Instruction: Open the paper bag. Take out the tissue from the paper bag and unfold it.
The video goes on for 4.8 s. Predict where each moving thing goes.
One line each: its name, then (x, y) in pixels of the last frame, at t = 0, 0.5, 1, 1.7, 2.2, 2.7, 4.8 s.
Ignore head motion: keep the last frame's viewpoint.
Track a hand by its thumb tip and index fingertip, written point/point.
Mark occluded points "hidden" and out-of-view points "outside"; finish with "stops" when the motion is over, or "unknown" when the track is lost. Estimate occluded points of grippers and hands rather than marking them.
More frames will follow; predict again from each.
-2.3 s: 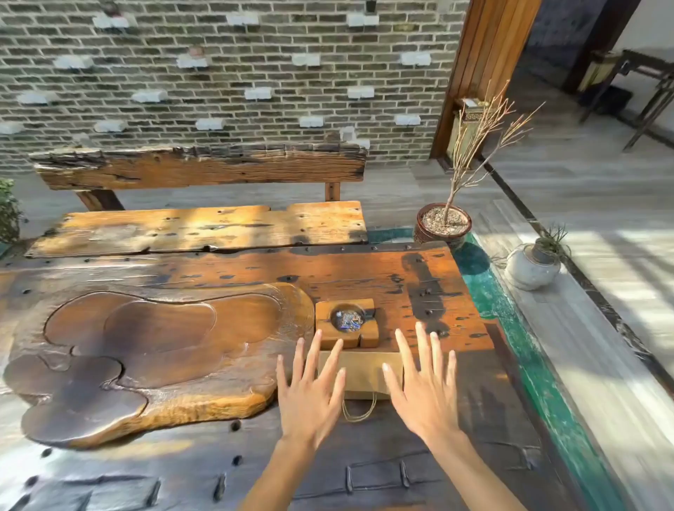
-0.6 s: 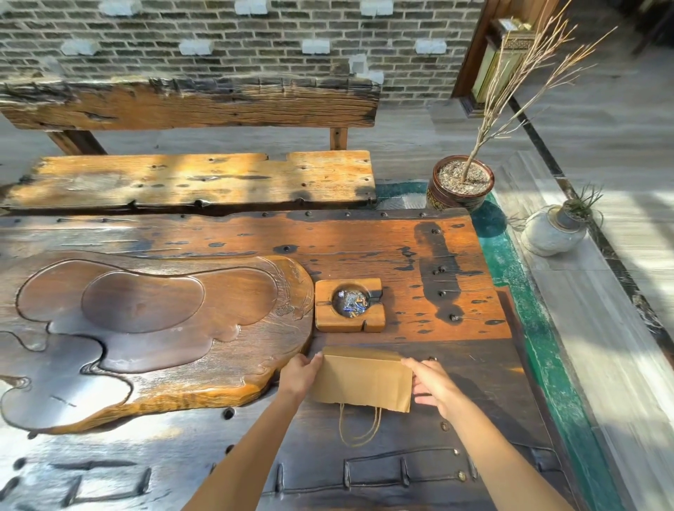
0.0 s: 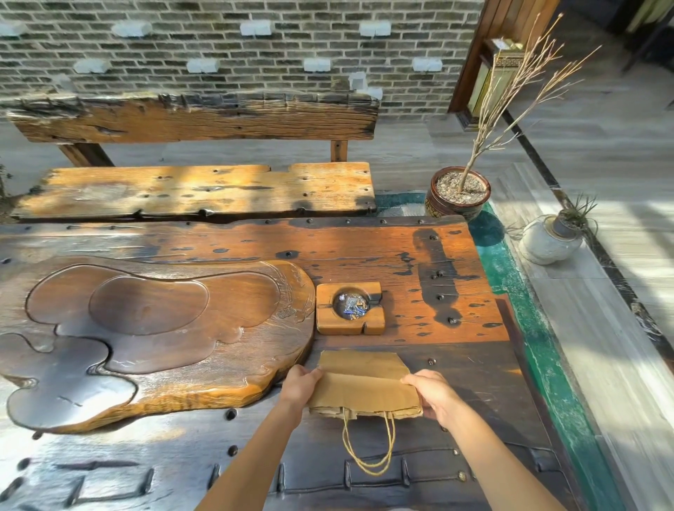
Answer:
brown paper bag: (364, 388) (365, 400) (359, 401) (352, 400) (360, 400) (361, 421) (391, 411)
left hand: (322, 368)/(315, 378) (320, 383)/(314, 380) (343, 413)/(321, 385) (311, 409)/(303, 369) (314, 382)/(313, 381) (325, 369)/(318, 388) (322, 430)/(345, 378)
right hand: (403, 382)/(405, 385) (405, 398)/(415, 393) (400, 400)/(414, 390) (394, 390)/(407, 391) (405, 377)/(409, 392) (407, 444)/(399, 463) (389, 415)/(384, 378)

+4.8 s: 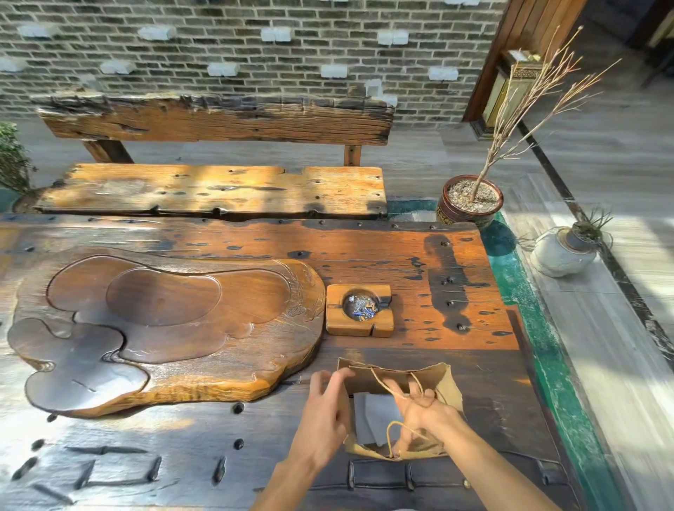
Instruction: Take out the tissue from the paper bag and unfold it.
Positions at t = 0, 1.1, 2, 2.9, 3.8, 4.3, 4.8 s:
brown paper bag: (398, 411) (396, 396) (407, 404) outside stops
white tissue: (377, 417) (385, 412) (398, 404) (396, 327) (395, 348) (384, 326) (372, 318)
left hand: (330, 425)/(354, 375) (377, 438)/(349, 355) (379, 432)/(347, 350) (420, 389)/(372, 281) (390, 327)/(402, 305) (358, 309)/(372, 293) (325, 289)/(339, 283)
right hand: (396, 415)/(392, 379) (403, 402)/(404, 399) (410, 392)/(408, 397) (431, 298)/(417, 301) (404, 320)/(394, 304) (398, 314)/(394, 287) (423, 298)/(412, 279)

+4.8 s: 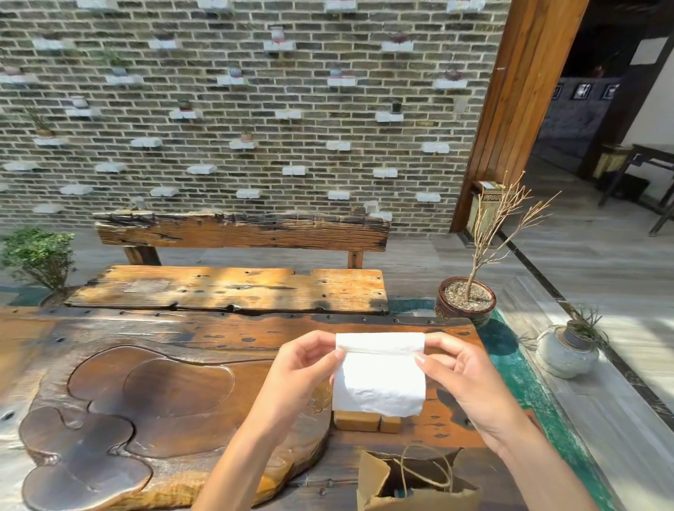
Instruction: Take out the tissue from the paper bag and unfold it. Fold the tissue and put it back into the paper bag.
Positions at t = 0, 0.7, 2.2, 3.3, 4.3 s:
white tissue: (379, 374) (378, 355) (382, 335) (381, 333) (385, 362)
left hand: (345, 350)/(354, 346) (325, 355)/(347, 364) (361, 305)/(373, 317) (373, 306)/(369, 320) (366, 331)/(373, 343)
right hand: (415, 358)/(407, 344) (427, 343)/(412, 339) (404, 301)/(400, 325) (395, 313)/(393, 317) (378, 343)/(377, 347)

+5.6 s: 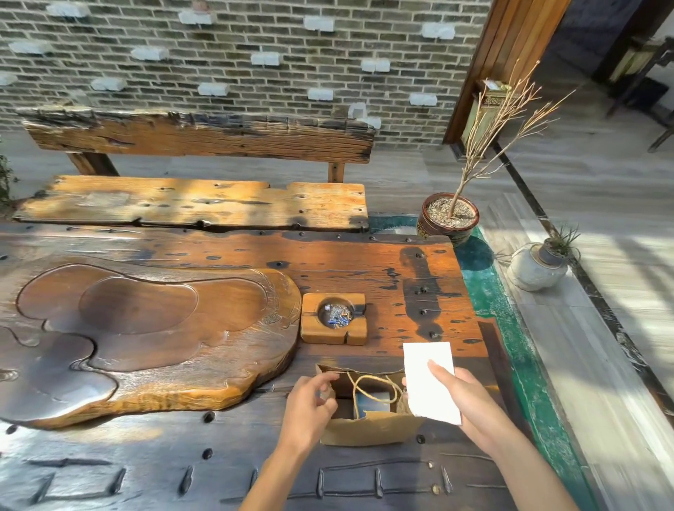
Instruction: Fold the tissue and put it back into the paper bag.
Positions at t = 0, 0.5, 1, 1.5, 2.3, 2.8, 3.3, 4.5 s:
brown paper bag: (369, 408) (365, 405) (362, 400) (359, 393) (363, 388) (363, 391) (356, 393) (364, 389)
white tissue: (431, 381) (421, 397) (382, 387) (361, 399) (351, 396) (342, 402) (334, 407) (357, 401)
blue and white paper cup: (374, 404) (374, 404) (374, 404) hidden hidden hidden hidden (360, 409)
left hand: (328, 404)/(344, 378) (331, 417)/(318, 366) (331, 422)/(320, 365) (333, 420)/(321, 360) (328, 425)/(323, 365) (314, 429)/(316, 367) (311, 422)/(310, 360) (314, 420)/(314, 363)
right hand: (423, 360)/(424, 368) (406, 381)/(411, 394) (375, 387)/(373, 395) (355, 397)/(356, 410) (350, 395)/(349, 400) unknown

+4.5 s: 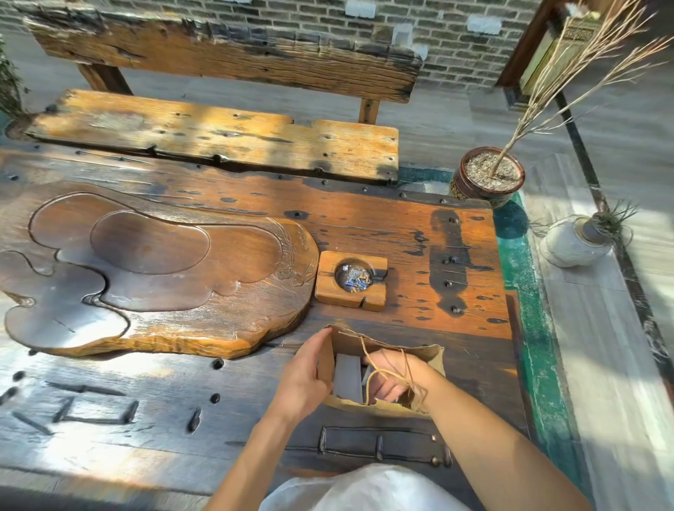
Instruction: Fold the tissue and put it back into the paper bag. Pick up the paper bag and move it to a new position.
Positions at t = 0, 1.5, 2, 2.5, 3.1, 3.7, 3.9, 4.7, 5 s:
brown paper bag: (381, 373) (397, 382) (402, 381) (404, 380) (409, 375) (418, 381) (418, 381) (405, 389) (402, 399)
blue and white paper cup: (371, 381) hidden (397, 378) (401, 378) (408, 379) (420, 384) (420, 384) hidden hidden
left hand: (324, 395)/(328, 334) (327, 388)/(344, 331) (331, 385)/(347, 328) (337, 385)/(355, 324) (353, 386)/(363, 326) (368, 345)/(353, 314) (336, 320)/(344, 330) (365, 367)/(365, 358) (361, 383)/(369, 370)

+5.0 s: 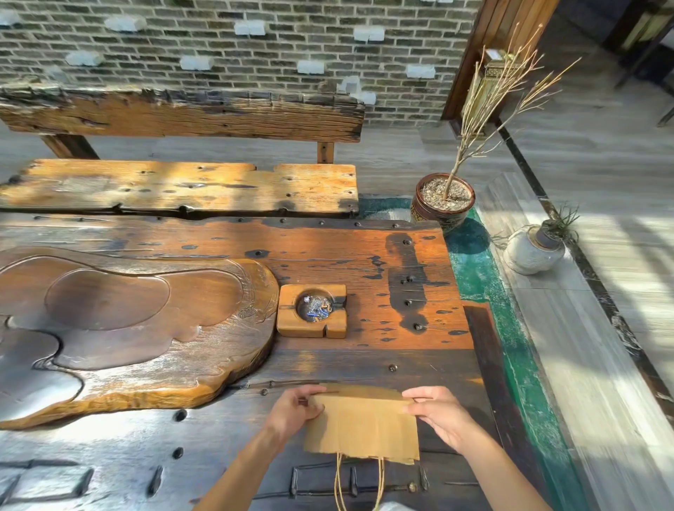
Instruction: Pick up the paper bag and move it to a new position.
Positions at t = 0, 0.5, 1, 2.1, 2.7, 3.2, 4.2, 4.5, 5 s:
brown paper bag: (361, 422) (358, 414) (355, 414) (352, 362) (376, 228) (272, 130) hidden hidden hidden
left hand: (321, 412)/(328, 396) (343, 406)/(349, 398) (331, 411)/(338, 406) (311, 346)/(308, 350) (289, 160)/(285, 167) (140, 40)/(138, 44) unknown
right hand: (406, 421)/(401, 404) (366, 406)/(362, 395) (381, 409)/(383, 404) (397, 339)/(400, 341) (457, 169)/(463, 156) (418, 42)/(418, 23) unknown

